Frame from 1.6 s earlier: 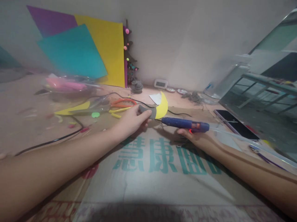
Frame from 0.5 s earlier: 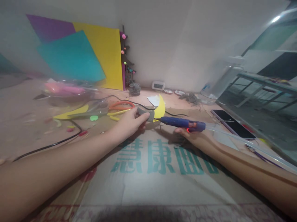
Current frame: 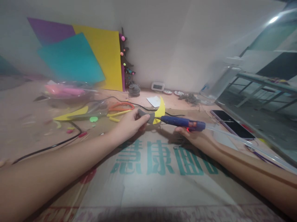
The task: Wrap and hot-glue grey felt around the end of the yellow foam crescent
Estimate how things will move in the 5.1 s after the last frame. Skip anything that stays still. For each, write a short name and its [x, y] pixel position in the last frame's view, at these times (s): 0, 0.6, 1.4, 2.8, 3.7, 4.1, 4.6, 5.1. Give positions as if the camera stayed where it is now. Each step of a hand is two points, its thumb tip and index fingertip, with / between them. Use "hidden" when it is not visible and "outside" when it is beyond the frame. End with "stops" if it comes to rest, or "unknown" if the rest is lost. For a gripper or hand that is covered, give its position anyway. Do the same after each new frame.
yellow foam crescent with grey wrapped end: [158, 113] [159, 114] [161, 111] [162, 112] [151, 103] [154, 103] [159, 107] [162, 115]
blue hot glue gun: [182, 123] [184, 121] [186, 123] [168, 95] stops
right hand: [175, 125]/[181, 128] [176, 125]/[183, 127] [178, 126]/[179, 127] [164, 102]/[166, 99] [156, 135]/[154, 138] [163, 122]/[168, 121] [160, 127]/[158, 131] unknown

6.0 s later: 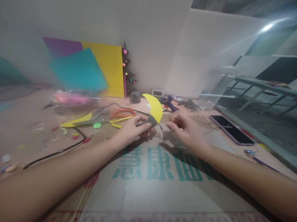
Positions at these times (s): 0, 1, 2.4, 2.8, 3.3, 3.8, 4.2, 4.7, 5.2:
yellow foam crescent with grey wrapped end: [156, 113] [160, 122] [157, 117] [155, 115] [161, 121] [165, 136] [165, 138] [166, 141] [172, 148]
left hand: [154, 124]/[149, 124] [154, 132]/[152, 136] [156, 128]/[151, 131] [155, 126]/[151, 130] [155, 133]/[152, 137] [158, 144]/[155, 148] [158, 144]/[155, 148] [158, 145]/[154, 149] [160, 154]/[157, 157]
right hand: [166, 124]/[170, 125] [160, 138]/[161, 137] [164, 143]/[173, 138] [159, 131]/[156, 133] [161, 138]/[163, 139] [167, 136]/[166, 138] [171, 135]/[168, 137] [166, 136]/[164, 136] [169, 131]/[166, 132]

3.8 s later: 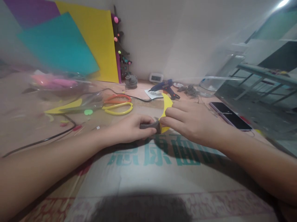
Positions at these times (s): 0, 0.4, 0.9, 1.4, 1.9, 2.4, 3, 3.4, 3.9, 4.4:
yellow foam crescent with grey wrapped end: [164, 122] [164, 124] [165, 127] [170, 134] [176, 141] [175, 130] [168, 120] [168, 121] [155, 100] [162, 105]
left hand: [156, 131]/[153, 135] [156, 131]/[153, 135] [156, 132]/[152, 136] [157, 141]/[155, 144] [159, 149]/[155, 152] [161, 140]/[156, 143] [160, 126]/[150, 136] [160, 128]/[151, 137] [154, 113]/[149, 123] [155, 118]/[152, 122]
right hand: [167, 122]/[165, 124] [171, 121]/[167, 123] [165, 122]/[163, 122] [169, 117]/[165, 118] [174, 101]/[172, 105] [162, 112]/[156, 103] [158, 127]/[152, 121] [157, 123]/[154, 122] [166, 105]/[162, 108] [155, 118]/[156, 118]

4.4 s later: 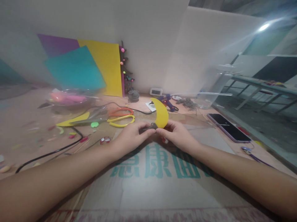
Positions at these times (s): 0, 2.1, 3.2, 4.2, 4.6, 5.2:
yellow foam crescent with grey wrapped end: [161, 118] [156, 120] [164, 118] [162, 120] [167, 122] [167, 123]
left hand: [155, 130]/[153, 134] [152, 122]/[149, 129] [154, 130]/[150, 132] [153, 128]/[150, 130] [154, 132]/[152, 132] [154, 132]/[152, 133]
right hand: [155, 131]/[156, 130] [212, 151]/[211, 148] [157, 127]/[157, 127] [165, 116]/[162, 124] [157, 126]/[162, 131] [160, 121]/[159, 128]

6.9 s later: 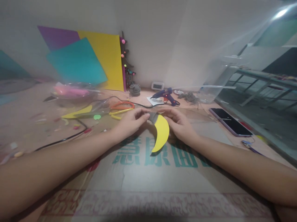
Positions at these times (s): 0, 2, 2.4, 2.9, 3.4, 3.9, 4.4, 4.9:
yellow foam crescent with grey wrapped end: [161, 127] [163, 128] [163, 129] [162, 129] [161, 126] [158, 123] [156, 122] [155, 122]
blue hot glue gun: [165, 94] [165, 94] [165, 94] [172, 87] [184, 109] [182, 117] [178, 123] [177, 124]
left hand: [151, 115]/[152, 114] [153, 120]/[151, 122] [153, 120]/[150, 122] [152, 119]/[150, 123] [150, 117]/[146, 122] [146, 113]/[141, 119] stops
right hand: [163, 116]/[159, 112] [171, 100]/[172, 98] [164, 101]/[165, 98] [168, 93]/[169, 98] [175, 115]/[175, 121] [175, 121]/[175, 124] [171, 127]/[176, 126] [170, 128]/[176, 128]

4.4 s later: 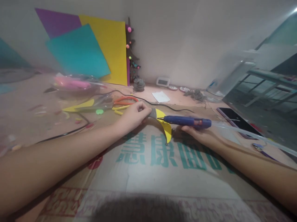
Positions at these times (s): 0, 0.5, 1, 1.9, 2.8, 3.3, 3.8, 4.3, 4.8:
right hand: [179, 126]/[183, 125] [178, 127]/[183, 127] [176, 128]/[184, 129] [177, 127]/[184, 129] [180, 123]/[185, 124] [180, 123]/[184, 125] [180, 123]/[182, 123] [182, 122]/[185, 125] [182, 121]/[184, 123]

